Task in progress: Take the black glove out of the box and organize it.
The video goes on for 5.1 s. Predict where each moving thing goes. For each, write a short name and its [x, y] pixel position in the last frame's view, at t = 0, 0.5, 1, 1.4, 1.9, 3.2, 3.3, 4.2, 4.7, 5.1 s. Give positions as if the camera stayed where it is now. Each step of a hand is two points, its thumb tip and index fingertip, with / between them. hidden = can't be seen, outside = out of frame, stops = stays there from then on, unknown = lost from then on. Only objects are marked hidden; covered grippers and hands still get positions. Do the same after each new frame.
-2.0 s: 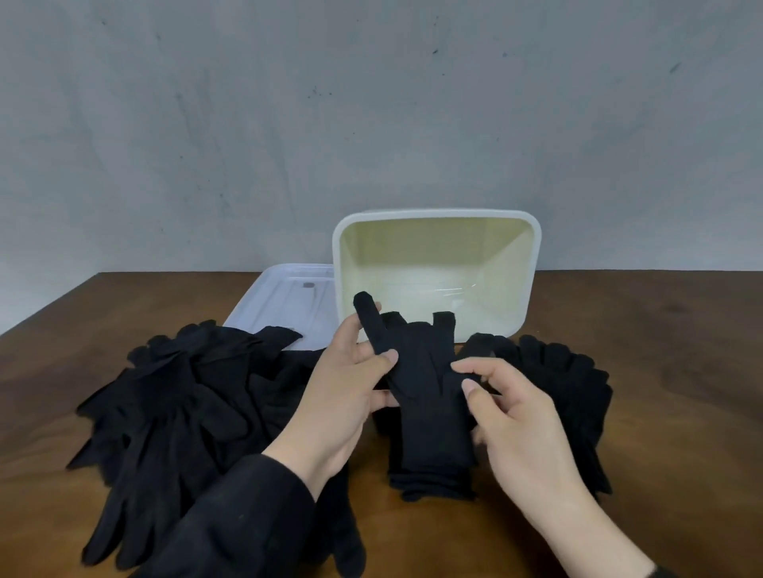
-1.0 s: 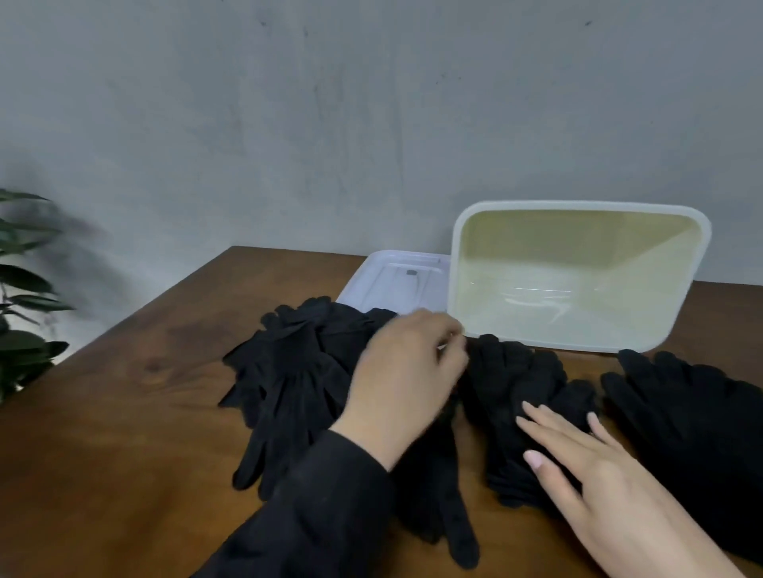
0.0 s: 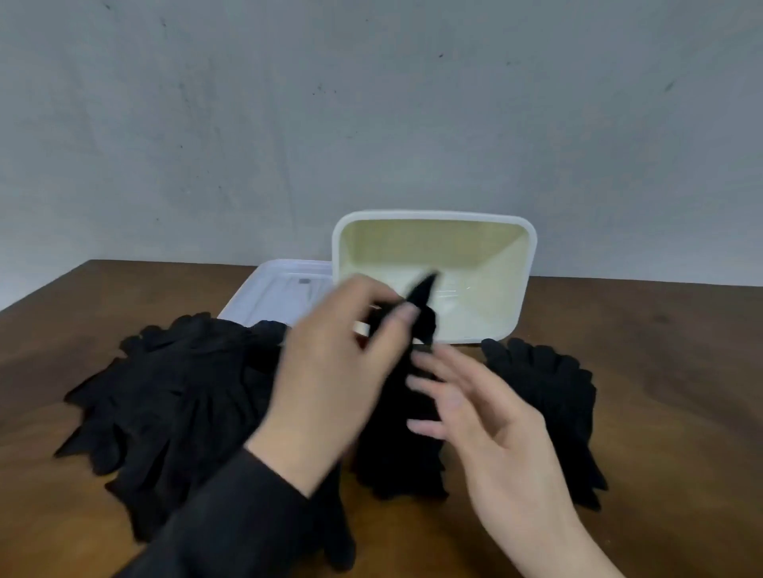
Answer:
black knit glove: [396, 375] [530, 340] [533, 398] stops
black knit glove: hidden hidden hidden hidden hidden [247, 368] [279, 360] [402, 350] [369, 389] [399, 387]
left hand: [405, 305]/[402, 310] [430, 401]/[441, 381] [432, 412]/[439, 391] [432, 408]/[438, 389] [324, 340]/[342, 328] [224, 299]/[220, 304] [230, 272]/[228, 276] [284, 303]/[310, 303] [289, 306]/[310, 310] [385, 390]/[389, 382]
right hand: [434, 384]/[425, 346] [552, 286]/[534, 294] [557, 393]/[532, 367] [540, 437]/[520, 413] [407, 424]/[387, 411] [404, 419]/[387, 406] [405, 413]/[389, 398] [434, 305]/[431, 317] [401, 399]/[377, 373] [386, 436]/[380, 421]

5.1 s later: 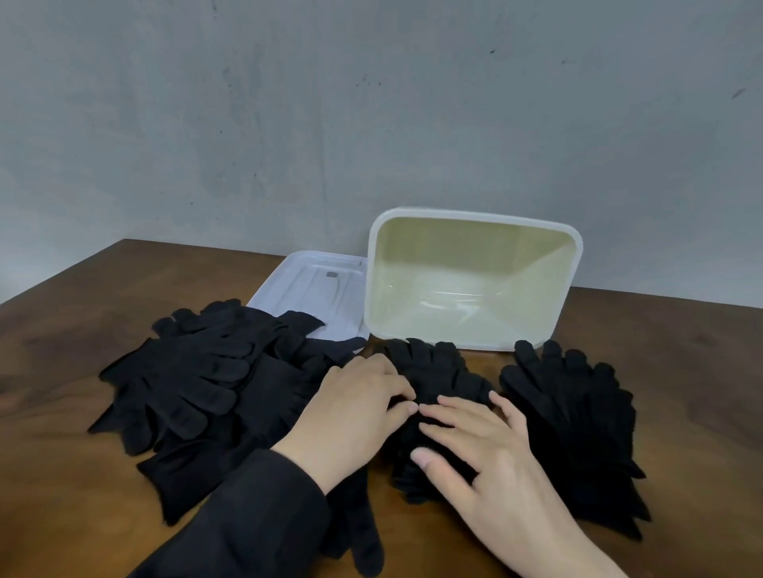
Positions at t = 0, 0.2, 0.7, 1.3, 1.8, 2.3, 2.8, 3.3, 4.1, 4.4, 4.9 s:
black knit glove: [439, 393] [429, 413] stops
black knit glove: hidden hidden [299, 408] [296, 344] [445, 411] [523, 374] [615, 305] [581, 408] stops
black knit glove: [179, 375] [179, 375] [179, 375] [179, 375] [179, 375] [179, 375] [179, 375] [179, 375] [188, 373] [191, 373] [292, 312]
left hand: [416, 394]/[419, 385] [408, 378]/[418, 367] [286, 392]/[302, 376] [297, 296]/[292, 277] [475, 399]/[482, 345] [460, 389]/[460, 397] [457, 420]/[463, 395] [456, 425]/[462, 400] [219, 320]/[246, 304] [172, 357]/[199, 330] [268, 273]/[254, 299]
right hand: [422, 443]/[411, 424] [436, 434]/[415, 413] [433, 439]/[413, 427] [434, 433]/[415, 414] [453, 416]/[449, 384] [554, 309]/[538, 312] [658, 293]/[639, 290] [612, 460]/[580, 452] [429, 432]/[409, 421] [428, 431]/[409, 419] [426, 427]/[409, 408]

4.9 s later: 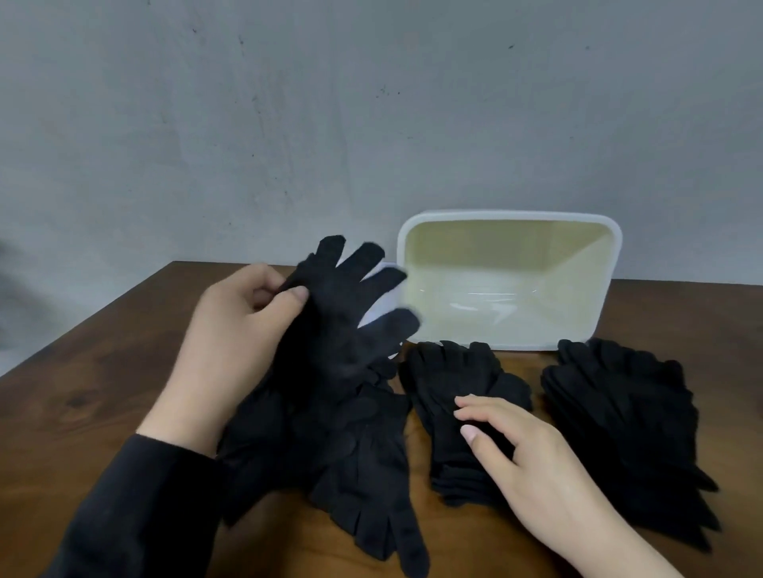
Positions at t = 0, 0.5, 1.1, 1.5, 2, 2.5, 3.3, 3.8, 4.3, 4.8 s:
black knit glove: [328, 322] [464, 370] [476, 398] [470, 405] stops
black knit glove: hidden [299, 352] [299, 352] [299, 352] [303, 352] [306, 352] [519, 369] [652, 315] [626, 406] [626, 406]
left hand: [304, 286]/[293, 311] [441, 349]/[449, 340] [445, 388]/[452, 341] [462, 390]/[436, 328] [337, 340]/[322, 321] [297, 326]/[310, 326] [460, 367]/[478, 377] [482, 401]/[479, 379] [479, 402]/[476, 384] [434, 378]/[460, 366]
right hand: [466, 430]/[447, 411] [475, 422]/[473, 368] [488, 411]/[493, 458] [500, 409]/[487, 403] unknown

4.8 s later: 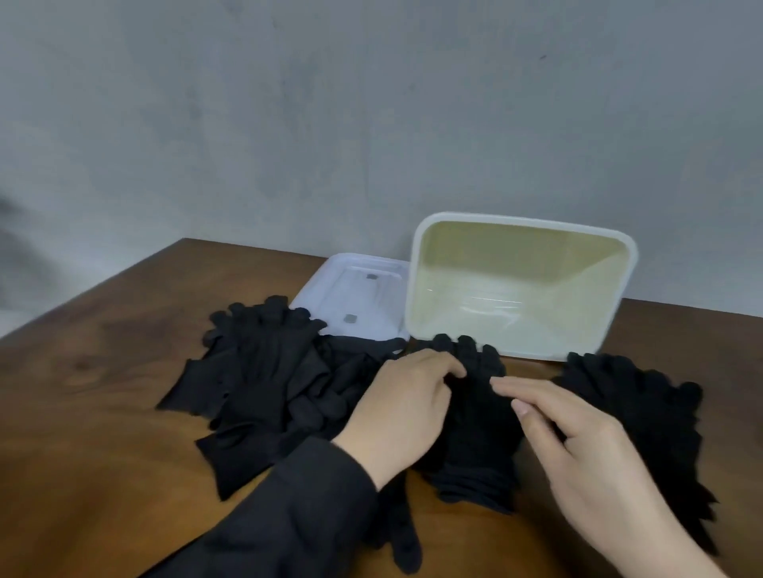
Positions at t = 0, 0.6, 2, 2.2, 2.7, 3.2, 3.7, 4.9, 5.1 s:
black knit glove: [272, 375] [277, 369] [478, 322] [497, 254] [473, 394] [469, 406] stops
black knit glove: hidden hidden [271, 377] [271, 377] [271, 377] [290, 359] [312, 339] [626, 340] [677, 369]
left hand: [439, 374]/[465, 365] [304, 364]/[277, 374] [389, 315]/[406, 353] [375, 312]/[396, 347] [461, 391]/[455, 389] [359, 350]/[359, 332] [329, 305]/[327, 319] [451, 347]/[463, 354] [455, 354]/[465, 354]
right hand: [518, 409]/[489, 389] [473, 435]/[455, 426] [526, 261]/[521, 284] [550, 225]/[541, 242] [466, 448]/[446, 420] [476, 454]/[451, 420] [476, 448]/[451, 419] [664, 285]/[654, 296] [713, 306]/[680, 315]

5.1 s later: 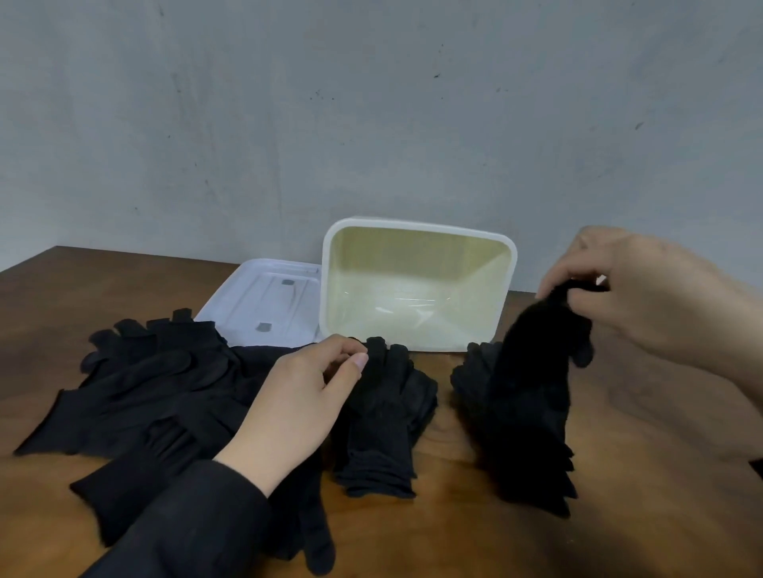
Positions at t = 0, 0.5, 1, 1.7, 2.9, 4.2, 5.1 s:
black knit glove: [534, 352] [560, 322] [554, 301] [509, 395] stops
black knit glove: [117, 403] [117, 403] [117, 403] [117, 403] [163, 368] [376, 387] [374, 403]
left hand: [361, 356]/[372, 354] [384, 385]/[389, 374] [378, 377]/[385, 373] [394, 412]/[395, 399] [169, 341]/[132, 367] [371, 383]/[383, 379] [351, 365]/[360, 365]
right hand: [561, 298]/[537, 307] [600, 280]/[572, 295] [588, 263]/[579, 266] [522, 436]/[507, 423] [376, 423]/[358, 408] [383, 393]/[372, 375] [374, 453]/[365, 419]

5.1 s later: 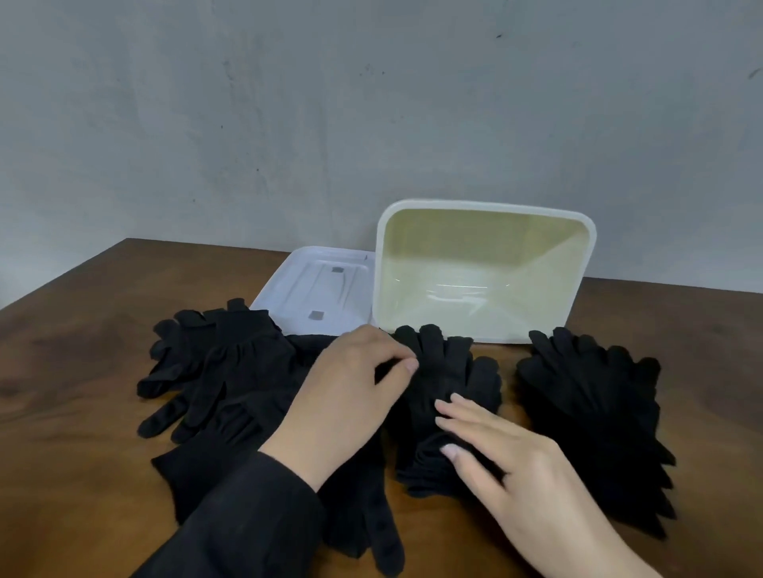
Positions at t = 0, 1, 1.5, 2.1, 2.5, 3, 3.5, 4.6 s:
black knit glove: [238, 375] [248, 355] [259, 349] [422, 354] [527, 352] [604, 301] [603, 392] [600, 399]
left hand: [413, 358]/[421, 358] [253, 340]/[237, 308] [255, 309]/[267, 291] [423, 316]/[450, 257] [434, 330]/[443, 294] [463, 410]/[471, 393] [467, 423]/[471, 390] [405, 374]/[430, 373]
right hand: [440, 454]/[428, 417] [445, 449]/[420, 430] [447, 455]/[421, 430] [463, 370]/[492, 273] [532, 291]/[529, 253] [624, 234]/[616, 241] [614, 435]/[595, 410] [451, 409]/[431, 382]

